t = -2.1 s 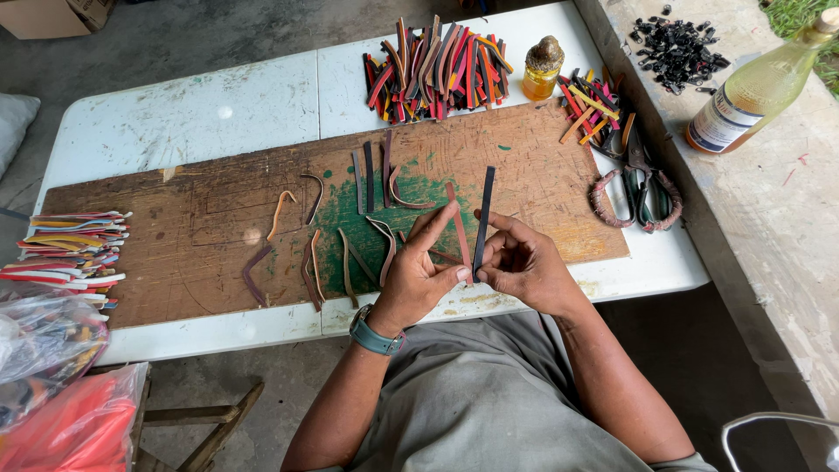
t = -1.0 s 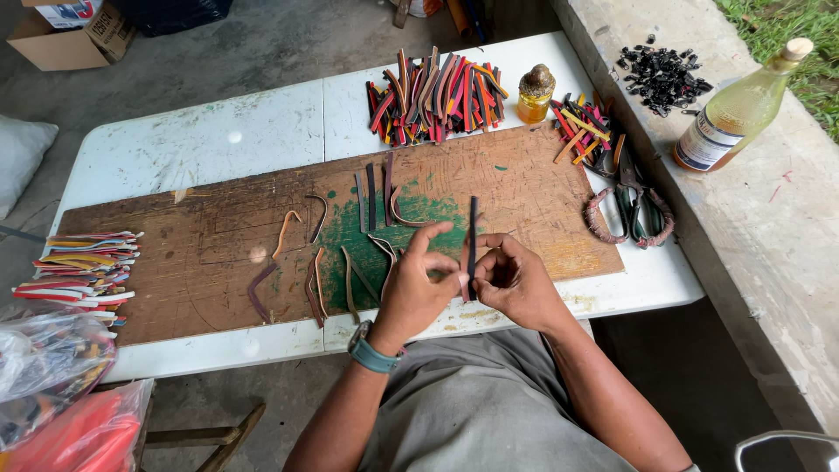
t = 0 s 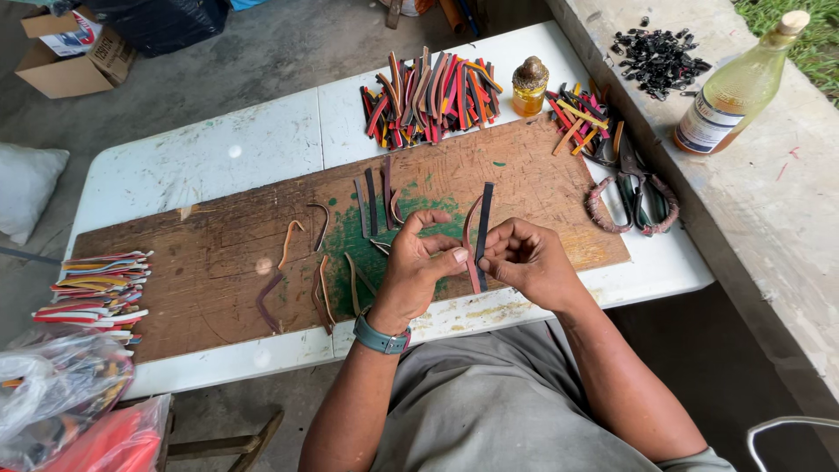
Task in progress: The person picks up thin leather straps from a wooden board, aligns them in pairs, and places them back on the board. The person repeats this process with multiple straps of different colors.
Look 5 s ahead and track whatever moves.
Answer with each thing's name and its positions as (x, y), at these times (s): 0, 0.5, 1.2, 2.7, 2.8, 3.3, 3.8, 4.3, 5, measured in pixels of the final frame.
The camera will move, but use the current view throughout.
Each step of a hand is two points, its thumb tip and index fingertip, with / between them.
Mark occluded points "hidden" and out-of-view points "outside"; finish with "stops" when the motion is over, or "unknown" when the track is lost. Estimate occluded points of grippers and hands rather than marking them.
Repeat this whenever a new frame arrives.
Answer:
reddish-brown leather strap: (467, 244) (467, 252) (462, 261) (462, 269) (463, 269) (467, 270) (467, 264) (468, 285) (469, 294)
black leather strap: (482, 236) (475, 243) (472, 260) (470, 269) (472, 269) (476, 266) (473, 262) (475, 285) (475, 291)
left hand: (464, 251)/(450, 219) (465, 257)/(449, 224) (461, 260)/(447, 226) (459, 260)/(440, 240) (459, 260)/(442, 240) (461, 257)/(442, 242) (464, 256)/(450, 234) (469, 271)/(455, 242) (463, 254)/(448, 232)

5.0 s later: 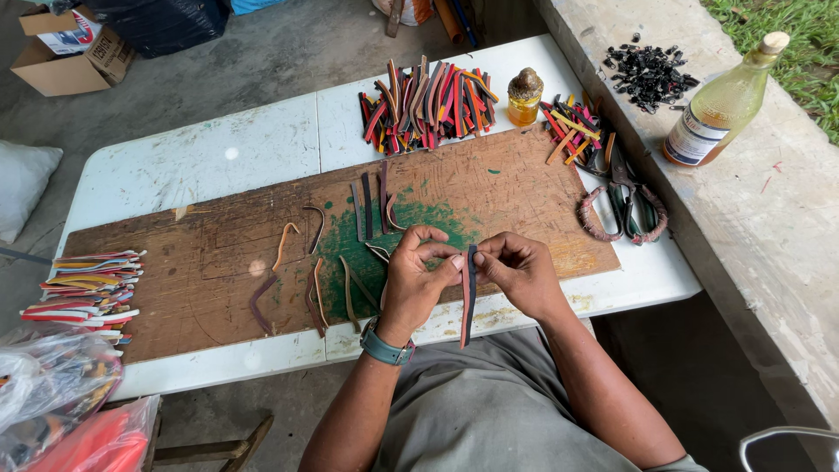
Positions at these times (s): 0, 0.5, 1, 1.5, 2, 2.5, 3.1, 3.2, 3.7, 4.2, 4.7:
reddish-brown leather strap: (465, 298) (468, 300) (466, 301) (465, 295) (477, 271) (492, 281) (480, 269) (482, 278) (472, 251) (475, 244) (478, 224)
black leather strap: (472, 295) (475, 296) (473, 297) (472, 292) (484, 269) (498, 278) (487, 268) (488, 275) (478, 248) (482, 242) (485, 223)
left hand: (461, 258)/(447, 236) (460, 256)/(443, 241) (459, 255)/(443, 247) (467, 255)/(456, 248) (473, 248)/(456, 236) (487, 255)/(467, 229) (477, 258)/(457, 230) (479, 258)/(461, 234) (474, 257)/(455, 236) stops
right hand: (480, 257)/(478, 256) (480, 257)/(481, 255) (480, 257)/(481, 256) (479, 263)/(485, 264) (491, 256)/(490, 259) (500, 248)/(495, 249) (487, 254)/(484, 250) (486, 255)/(484, 253) (484, 254)/(482, 243) (491, 259)/(488, 248) (487, 266)/(490, 251)

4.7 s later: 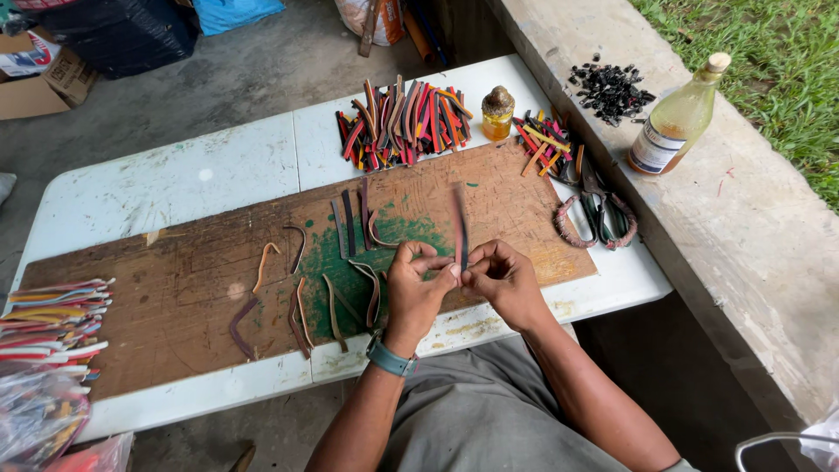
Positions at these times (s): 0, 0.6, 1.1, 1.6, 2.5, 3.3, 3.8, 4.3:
reddish-brown leather strap: (458, 236) (369, 124) hidden hidden hidden hidden hidden hidden
black leather strap: (464, 235) (377, 123) hidden hidden hidden hidden hidden hidden
dark gray leather strap: (350, 223) (350, 223) (350, 223) (350, 223) (353, 239) (299, 316) (279, 329) (277, 316)
olive-tan leather strap: (333, 312) (333, 312) (333, 312) (333, 312) (333, 312) (333, 312) (333, 312) (362, 250)
left hand: (456, 268)/(435, 250) (376, 143)/(373, 129) (299, 222)/(290, 214) (208, 323)/(194, 315) (351, 200)/(346, 192) (287, 298)/(274, 280) (278, 316)/(265, 293) (280, 315)/(274, 294)
right hand: (468, 277)/(471, 262) (497, 258)/(492, 252) (483, 261)/(483, 242) (464, 267)/(469, 253) (467, 269)/(467, 261) (464, 264)/(465, 256) (332, 297)/(313, 296) (350, 255)/(350, 252)

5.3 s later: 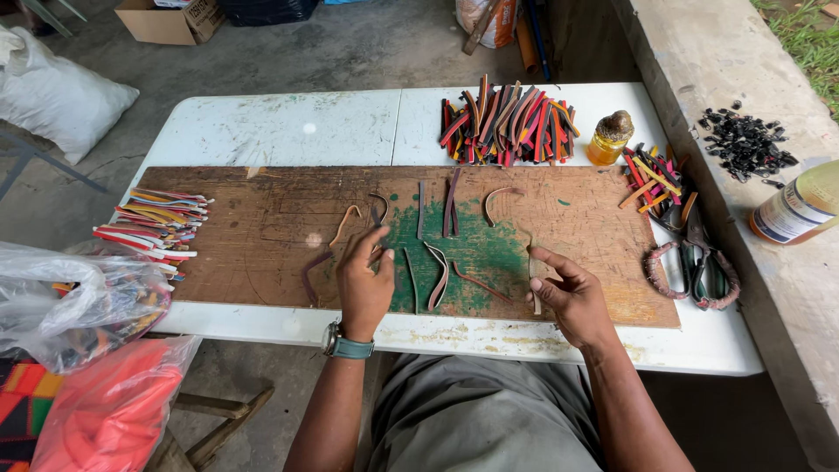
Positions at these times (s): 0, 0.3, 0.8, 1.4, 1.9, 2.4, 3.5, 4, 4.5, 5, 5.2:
dark gray leather strap: (376, 249) (443, 274) (503, 291) (526, 283) (526, 280) (525, 266) (529, 251) (522, 257) (534, 265) (527, 259) (527, 260)
left hand: (389, 251)/(385, 227) (443, 281)/(443, 251) (506, 312)/(517, 267) (523, 318)/(536, 255) (522, 318)/(536, 252) (523, 300)/(525, 246) (522, 291)/(512, 247) (521, 294)/(502, 243) (524, 294)/(515, 253) (523, 288)/(511, 258) (524, 288)/(511, 259)
right hand: (535, 284)/(533, 255) (543, 286)/(538, 261) (538, 316)/(545, 260) (531, 331)/(537, 265) (533, 328)/(540, 263) (535, 317)/(557, 256) (535, 306)/(565, 260) (536, 303)/(552, 264) (536, 297)/(533, 276) stops

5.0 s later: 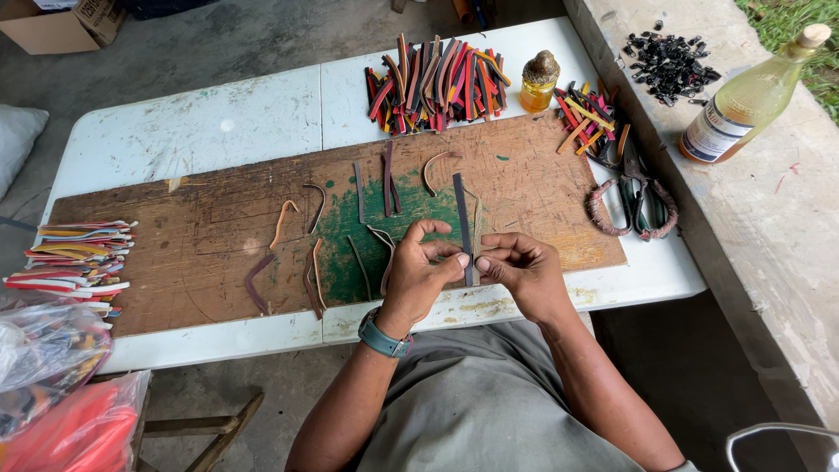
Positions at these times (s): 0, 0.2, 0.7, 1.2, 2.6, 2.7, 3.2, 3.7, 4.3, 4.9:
dark gray leather strap: (464, 228) (464, 229) (464, 238) (465, 249) (469, 273) (468, 273) (469, 282) (462, 286) (462, 287) (469, 298)
olive-tan leather strap: (477, 236) (475, 237) (474, 242) (473, 250) (476, 275) (476, 275) (475, 285) (469, 288) (469, 290) (476, 299)
left hand: (465, 257)/(450, 229) (466, 257)/(451, 230) (465, 257)/(455, 234) (463, 256)/(458, 238) (465, 258)/(466, 246) (464, 258)/(465, 246) (467, 263)/(465, 254) (464, 261)/(463, 246) stops
right hand: (484, 261)/(484, 243) (483, 262)/(483, 244) (476, 269)/(480, 252) (479, 261)/(479, 246) (484, 255)/(486, 251) (484, 255)/(486, 251) (484, 256)/(481, 250) (481, 261)/(480, 256) (482, 259)/(482, 254) (475, 265)/(479, 264)

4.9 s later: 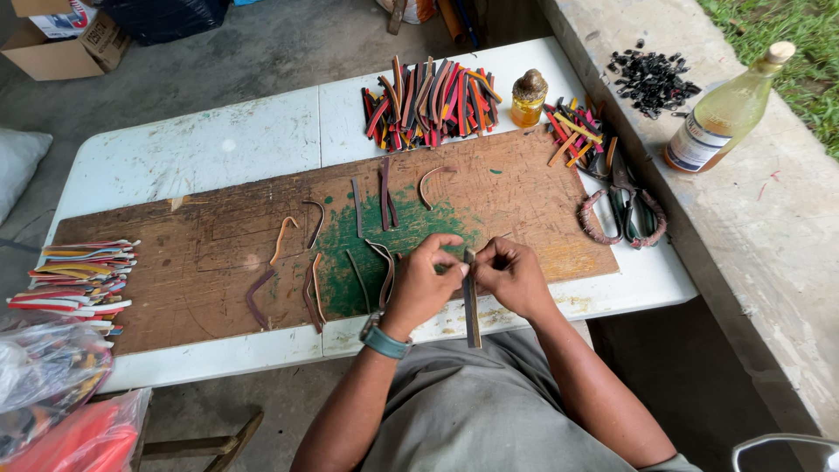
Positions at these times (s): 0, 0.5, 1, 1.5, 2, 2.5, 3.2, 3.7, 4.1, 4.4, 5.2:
dark gray leather strap: (469, 299) (468, 293) (460, 293) (457, 302) (413, 133) hidden hidden hidden hidden hidden hidden
olive-tan leather strap: (476, 300) (473, 294) (467, 294) (462, 303) (420, 134) hidden hidden hidden hidden hidden hidden
curved brown leather strap: (423, 177) (423, 177) (423, 177) (423, 177) (423, 177) (423, 177) (423, 177) (421, 173) (383, 217) (385, 266) (372, 273)
left hand: (463, 264)/(461, 249) (461, 255)/(465, 252) (460, 251)/(462, 245) (460, 255)/(460, 254) (426, 142)/(424, 141) (334, 177)/(324, 170) (252, 287)/(246, 282) (294, 270)/(290, 266) (374, 274)/(367, 268) (388, 276)/(383, 276) (369, 276)/(363, 271)
right hand: (475, 267)/(478, 266) (479, 254)/(477, 251) (477, 252)/(474, 250) (471, 261)/(474, 263) (519, 216)/(515, 211) (495, 238)/(498, 231) (429, 199)/(441, 188) (428, 196)/(437, 191) (417, 251)/(421, 248) (404, 305)/(407, 297) (406, 313)/(412, 305)

